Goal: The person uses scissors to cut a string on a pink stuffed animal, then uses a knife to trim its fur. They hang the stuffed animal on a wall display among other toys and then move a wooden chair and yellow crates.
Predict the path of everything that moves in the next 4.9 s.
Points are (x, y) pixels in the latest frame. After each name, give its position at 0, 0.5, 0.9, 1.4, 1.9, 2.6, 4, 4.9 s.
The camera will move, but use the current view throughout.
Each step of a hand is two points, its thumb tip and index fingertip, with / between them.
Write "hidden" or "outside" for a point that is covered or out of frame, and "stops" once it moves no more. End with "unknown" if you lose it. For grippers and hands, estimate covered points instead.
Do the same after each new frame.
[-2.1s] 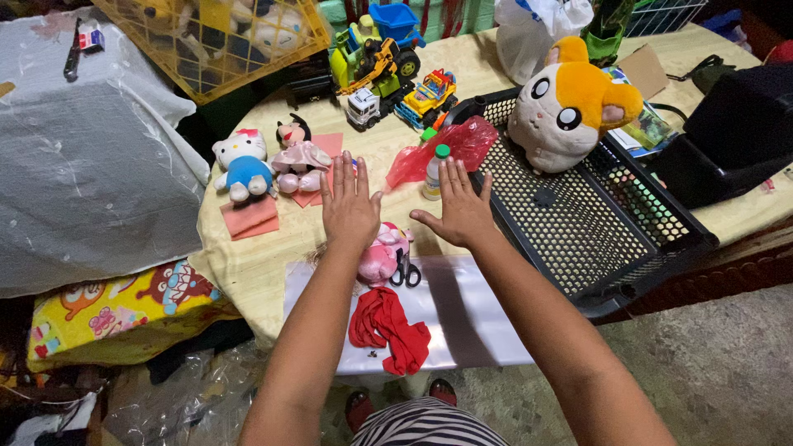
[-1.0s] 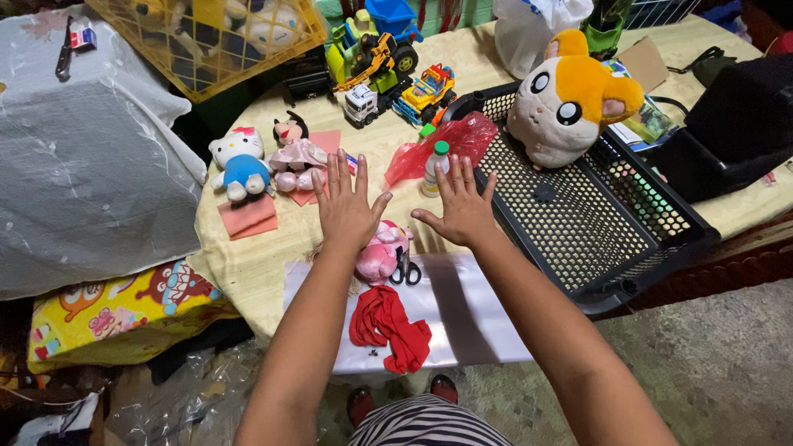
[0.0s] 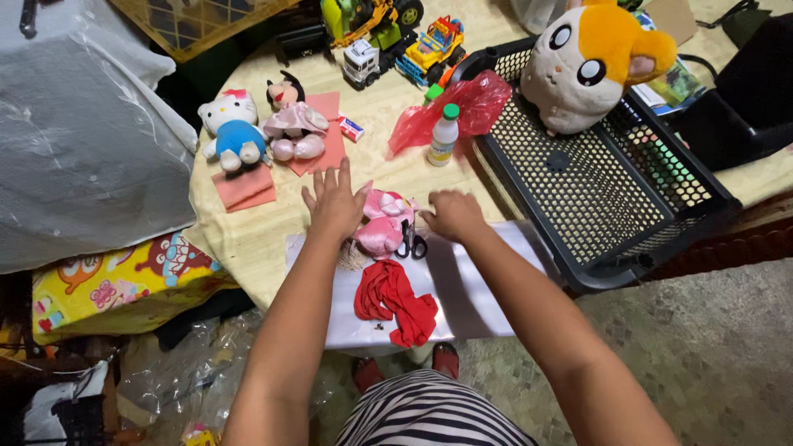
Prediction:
black-handled scissors: (410, 240) (406, 234) (412, 236) (423, 232) (427, 216) (395, 208) (336, 199) (426, 211)
beige tassel with gold top: (351, 254) (345, 245) (345, 244) (343, 244) (343, 246) (342, 242) (326, 217) (322, 177)
left hand: (369, 189)/(342, 160) (328, 220)/(328, 202) (339, 221)/(342, 208) (333, 214)/(330, 215) (336, 217)/(334, 218) (328, 224)/(329, 223) (320, 191)/(330, 188) (340, 188)/(342, 193)
right hand: (420, 215)/(434, 207) (402, 251)/(418, 236) (420, 246)/(430, 238) (427, 247)/(442, 236) (433, 226)/(433, 214) (404, 219)/(398, 211) (359, 202)/(340, 214) (424, 224)/(434, 214)

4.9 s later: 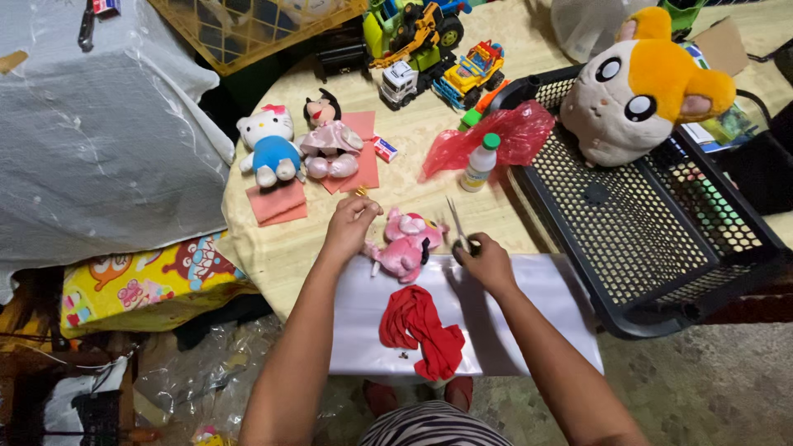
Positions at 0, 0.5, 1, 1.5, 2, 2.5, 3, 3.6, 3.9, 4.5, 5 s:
black-handled scissors: (462, 238) (501, 272) (543, 335) stops
beige tassel with gold top: (359, 198) (357, 227) stops
thin beige string: hidden (437, 229) (441, 233) (452, 233) (448, 242) (445, 236) (450, 249) (449, 245) (453, 239) (445, 248) (439, 246)
left hand: (375, 209)/(376, 213) (412, 220)/(415, 222) (425, 230)/(427, 233) (421, 210)/(426, 215) (439, 228)/(441, 229) (438, 247)/(430, 224) (452, 257)/(451, 251) (448, 250)/(445, 241) (447, 253)/(446, 243) (436, 251)/(440, 251) (431, 249)/(434, 250)
right hand: (457, 250)/(467, 239) (463, 252)/(465, 242) (459, 235)/(455, 236) (458, 249)/(460, 245) (457, 241)/(456, 241) (456, 239)/(457, 242) (453, 245)/(453, 250) (457, 241)/(452, 244) (459, 246)/(454, 236) (448, 253)/(451, 246) (449, 251)/(444, 246)

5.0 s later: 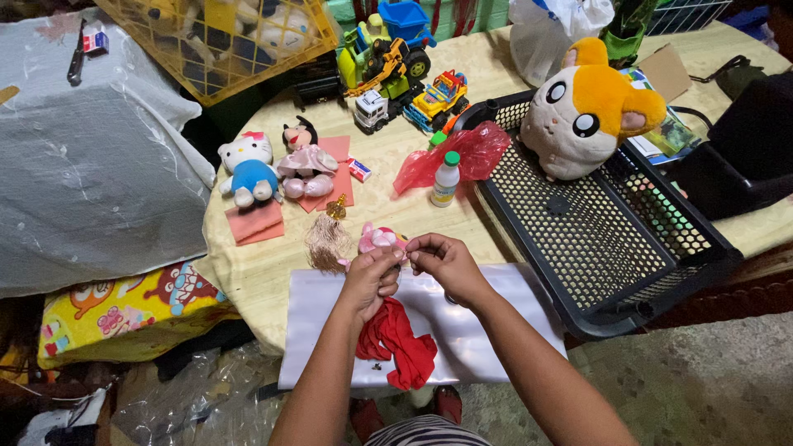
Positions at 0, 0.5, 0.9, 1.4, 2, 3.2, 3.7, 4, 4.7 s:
thin beige string: (404, 251) (405, 253) (412, 260) (411, 252) (409, 252) (411, 258) (412, 259) (394, 258) (395, 297)
left hand: (397, 254)/(399, 256) (398, 252)/(402, 255) (410, 269)/(411, 268) (416, 269)/(406, 245) (407, 255)/(408, 258) (408, 261)/(409, 262) (407, 262)/(411, 260) (387, 248)/(393, 247) (343, 224)/(346, 219)
right hand: (413, 256)/(409, 251) (411, 252)/(408, 250) (415, 252)/(413, 251) (416, 248)/(414, 246) (414, 250)/(412, 249) (415, 259)/(413, 257) (414, 255)/(414, 253) (402, 265)/(396, 256) (404, 293)/(396, 295)

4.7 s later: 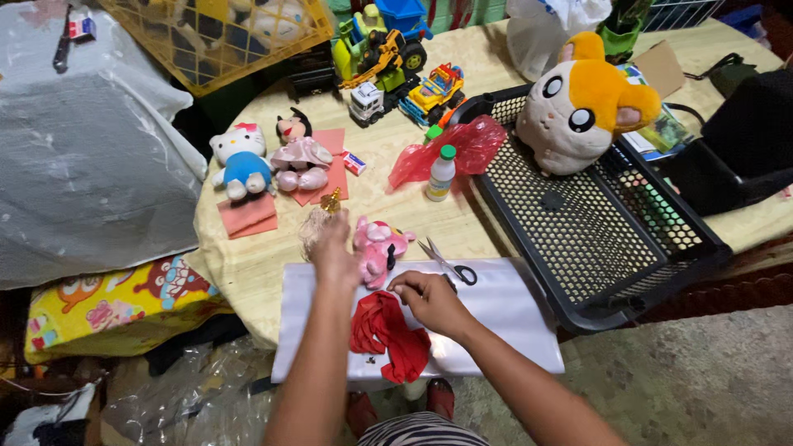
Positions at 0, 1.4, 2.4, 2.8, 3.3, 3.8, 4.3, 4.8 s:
pink panther plush toy: (378, 251) (378, 251) (378, 251) (378, 251) (369, 243) (374, 247) (379, 247) (408, 233)
thin beige string: (392, 291) (429, 257) (403, 262) (399, 260) (391, 244) (425, 242) (418, 253) (436, 243)
left hand: (339, 217)/(343, 212) (418, 266)/(424, 267) (381, 265)/(386, 262) (359, 252)/(364, 256) (382, 232)/(388, 235) (371, 231)/(360, 229) (394, 242)/(359, 234) (412, 256)/(394, 213)
right hand: (401, 287)/(393, 289) (440, 257)/(436, 251) (420, 266)/(418, 261) (421, 267)/(417, 262) (393, 250)/(395, 229) (445, 237)/(440, 237) (431, 254)/(425, 253) (448, 241)/(443, 240)

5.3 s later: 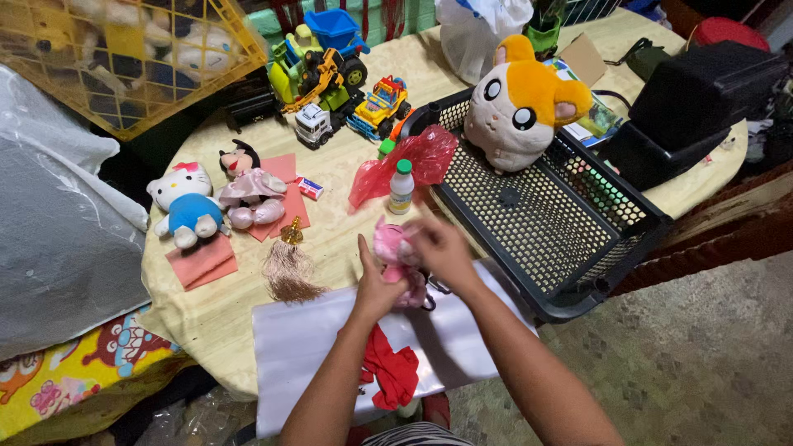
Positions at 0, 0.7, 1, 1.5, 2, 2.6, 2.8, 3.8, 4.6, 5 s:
pink panther plush toy: (399, 261) (412, 259) (412, 259) (415, 254) (413, 251) (388, 303) (394, 322) (413, 316) (415, 322) (413, 316)
left hand: (410, 278)/(353, 235) (393, 262)/(390, 261) (381, 261)/(392, 266) (394, 259)/(396, 259) (393, 259)/(391, 243) (365, 295)/(370, 290) (377, 299)/(377, 286) (404, 297)/(405, 290) (401, 284)/(402, 280) (408, 286)/(401, 269)
right hand: (416, 238)/(408, 232) (412, 280)/(414, 277) (431, 265)/(431, 262) (434, 263)/(432, 261) (441, 262)/(434, 259) (420, 306)/(408, 296) (420, 301)/(419, 299) (413, 291)/(414, 290) (413, 284)/(408, 259) (417, 284)/(412, 269)

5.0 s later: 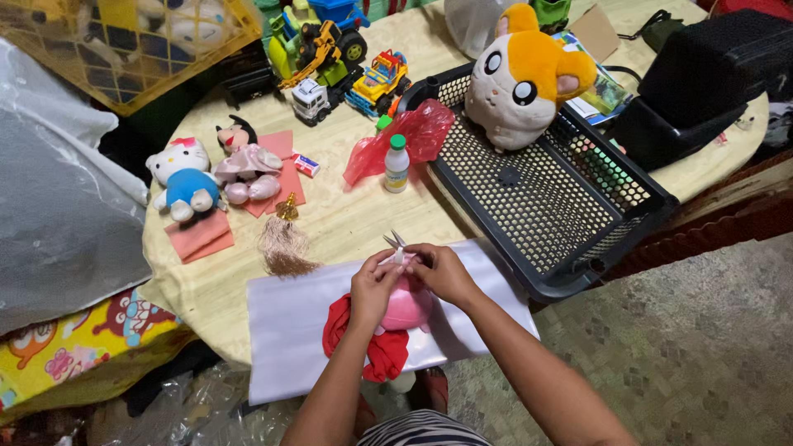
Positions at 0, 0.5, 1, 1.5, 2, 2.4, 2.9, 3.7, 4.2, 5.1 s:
pink panther plush toy: (406, 297) (407, 300) (402, 278) (402, 278) (391, 280) (386, 297) (382, 293) (388, 294) (363, 290) (364, 285)
thin beige string: (401, 258) (404, 267) (402, 268) (412, 298) (395, 292) hidden hidden hidden (375, 293) (382, 289)
left hand: (400, 268)/(394, 251) (406, 276)/(394, 243) (396, 271)/(420, 281) (401, 282)/(405, 286) (386, 291)/(379, 291) (381, 288)/(378, 285) (374, 299)/(379, 288) (378, 296)/(379, 282) (369, 291)/(376, 302) (380, 290)/(382, 288)
right hand: (410, 266)/(405, 251) (410, 267)/(407, 264) (405, 271)/(404, 263) (416, 303)/(417, 299) (407, 306)/(400, 292) (396, 285)/(384, 277) (386, 279)/(383, 278) (385, 275)/(381, 271) (381, 295)/(378, 292) (383, 287)/(388, 287)

